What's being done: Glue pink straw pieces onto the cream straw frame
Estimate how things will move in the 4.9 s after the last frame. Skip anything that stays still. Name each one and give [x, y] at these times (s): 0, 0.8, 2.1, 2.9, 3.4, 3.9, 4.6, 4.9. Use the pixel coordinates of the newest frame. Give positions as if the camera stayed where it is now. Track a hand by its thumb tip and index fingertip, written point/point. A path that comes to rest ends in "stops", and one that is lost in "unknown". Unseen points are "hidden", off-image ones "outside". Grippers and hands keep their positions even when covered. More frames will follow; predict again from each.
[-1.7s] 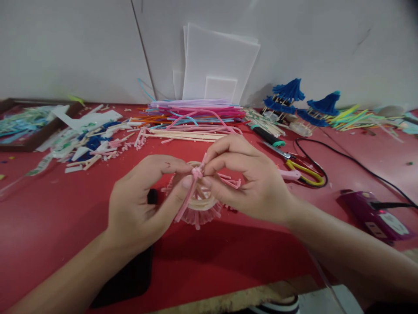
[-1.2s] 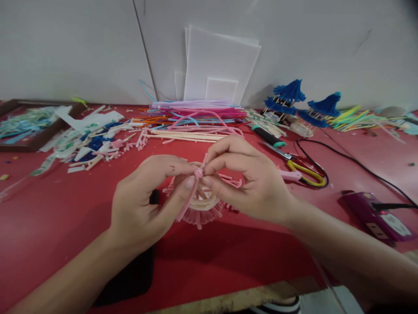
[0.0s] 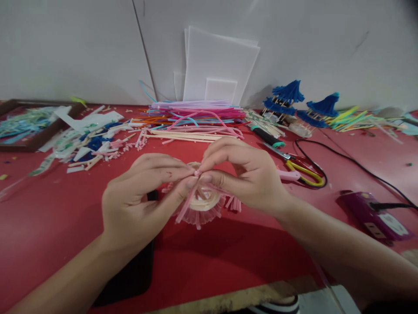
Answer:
pink hot glue gun: [287, 175] [287, 175] [274, 198] [271, 211] [274, 211] [300, 204] [286, 204] [288, 203]
left hand: [191, 178]/[199, 176] [203, 257]/[176, 158] [181, 209]/[187, 160] [185, 229]/[191, 166] [186, 228]/[193, 165] [187, 225]/[193, 165] [183, 225]/[188, 165] [184, 225]/[188, 165]
right hand: [198, 176]/[200, 177] [280, 156]/[271, 143] [250, 197]/[250, 190] [259, 197]/[257, 201] [259, 202]/[256, 201] [268, 198]/[260, 191] [278, 202]/[272, 199] [279, 203]/[276, 200]

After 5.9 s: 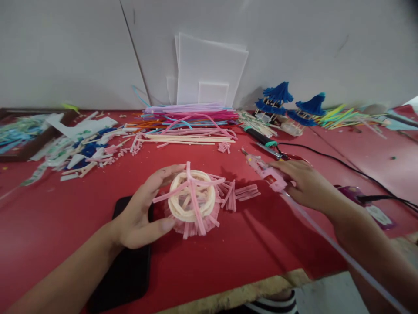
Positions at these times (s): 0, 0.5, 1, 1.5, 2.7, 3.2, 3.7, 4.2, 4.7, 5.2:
short pink straw piece: hidden hidden [245, 174] [223, 144] [219, 168] [218, 178] [224, 171] [210, 191] [205, 192] [205, 194]
left hand: [173, 230]/[182, 169] [139, 180]/[161, 159] [135, 129]/[140, 119] [203, 141]/[203, 151] [195, 157]/[197, 175] [181, 157]/[189, 179] [155, 130]/[155, 148] [181, 192]/[183, 168] [180, 186]/[183, 177] [175, 187]/[182, 177]
right hand: [284, 180]/[265, 168] [258, 200]/[252, 200] [244, 177]/[243, 180] [222, 145]/[218, 150] [231, 178]/[213, 187] [237, 194]/[241, 193] [246, 183]/[238, 185] [234, 202]/[227, 207] [229, 202]/[219, 202] [229, 203]/[216, 202]

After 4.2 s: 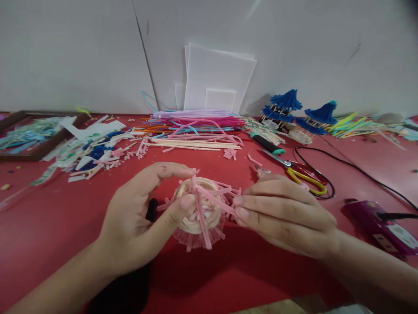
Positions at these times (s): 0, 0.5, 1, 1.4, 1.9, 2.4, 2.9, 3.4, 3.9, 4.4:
left hand: [187, 200]/[190, 175] [186, 194]/[190, 185] [181, 195]/[188, 184] [183, 198]/[187, 185] [186, 199]/[188, 183] [196, 191]/[189, 177] [194, 195]/[190, 178] [197, 194]/[191, 178] [189, 207]/[190, 180] [191, 204]/[188, 181]
right hand: [243, 214]/[235, 220] [237, 213]/[226, 213] [236, 214]/[223, 213] [232, 213]/[222, 213] [233, 215]/[223, 215] [231, 213]/[223, 214] [233, 210]/[225, 216] [233, 212]/[224, 216] [223, 209]/[215, 208] [228, 211]/[220, 214]

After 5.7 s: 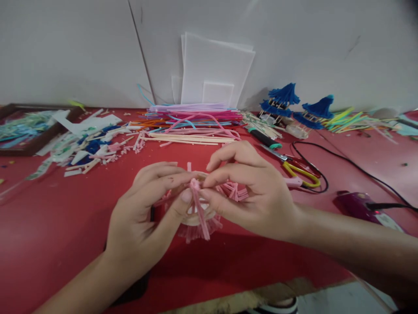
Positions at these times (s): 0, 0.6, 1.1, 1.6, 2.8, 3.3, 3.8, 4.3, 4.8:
pink hot glue gun: [291, 181] [291, 181] [291, 181] [291, 181] [284, 202] [263, 217] [262, 213] [262, 213] [266, 213]
short pink straw piece: hidden hidden hidden [208, 203] [190, 214] stops
left hand: [185, 192]/[198, 179] [189, 195]/[200, 180] [175, 189]/[174, 160] [186, 211]/[170, 178] [180, 196]/[178, 169] [182, 199]/[182, 175] [180, 197]/[182, 175] stops
right hand: [201, 190]/[205, 191] [199, 186]/[206, 193] [208, 187]/[212, 190] [297, 187]/[280, 168] [257, 208]/[251, 197] [250, 208]/[246, 202] [252, 211]/[246, 204] [252, 208]/[248, 204] [248, 207]/[246, 204]

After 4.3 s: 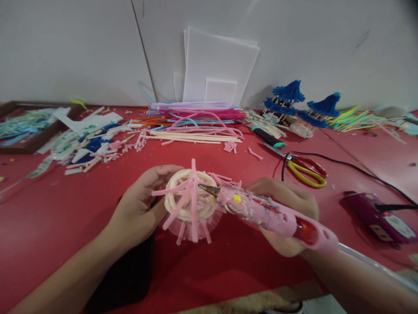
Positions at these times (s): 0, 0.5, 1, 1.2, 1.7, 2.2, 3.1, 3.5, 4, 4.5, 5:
pink hot glue gun: [270, 215] [272, 215] [298, 212] [291, 210] [280, 213] [283, 214] [316, 194] [283, 185] [312, 185] stops
short pink straw piece: hidden hidden hidden hidden hidden hidden hidden hidden hidden [251, 167] [275, 138]
left hand: [183, 197]/[185, 173] [182, 196]/[184, 175] [183, 196]/[183, 174] [184, 196]/[184, 174] [183, 196]/[183, 173] [183, 195]/[184, 172] [182, 195]/[182, 172] [180, 200]/[179, 172] [143, 160]/[135, 131] [197, 111]/[212, 92] [223, 140]/[225, 147]
right hand: [257, 209]/[253, 205] [254, 208]/[252, 205] [269, 206]/[262, 197] [273, 206]/[266, 202] [277, 214]/[270, 209] [279, 214]/[272, 209] [293, 193]/[287, 184] [301, 191]/[281, 178] [254, 184]/[250, 187] [260, 167]/[254, 169] [247, 143]/[254, 148]

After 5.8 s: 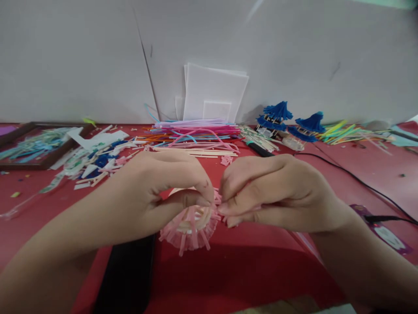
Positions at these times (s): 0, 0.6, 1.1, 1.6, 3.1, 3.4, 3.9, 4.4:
short pink straw piece: [219, 205] [227, 196] [210, 207] [206, 206] [201, 205] [199, 204] [201, 202] [209, 209]
left hand: [200, 190]/[210, 206] [197, 175]/[204, 187] [185, 199]/[182, 171] [176, 201]/[183, 189] [185, 203]/[183, 190] stops
right hand: [231, 216]/[229, 226] [245, 202]/[251, 221] [232, 222]/[227, 226] [223, 216]/[221, 220] [203, 200]/[203, 206] [202, 198]/[205, 205] [203, 194]/[202, 196] [199, 195]/[195, 195]

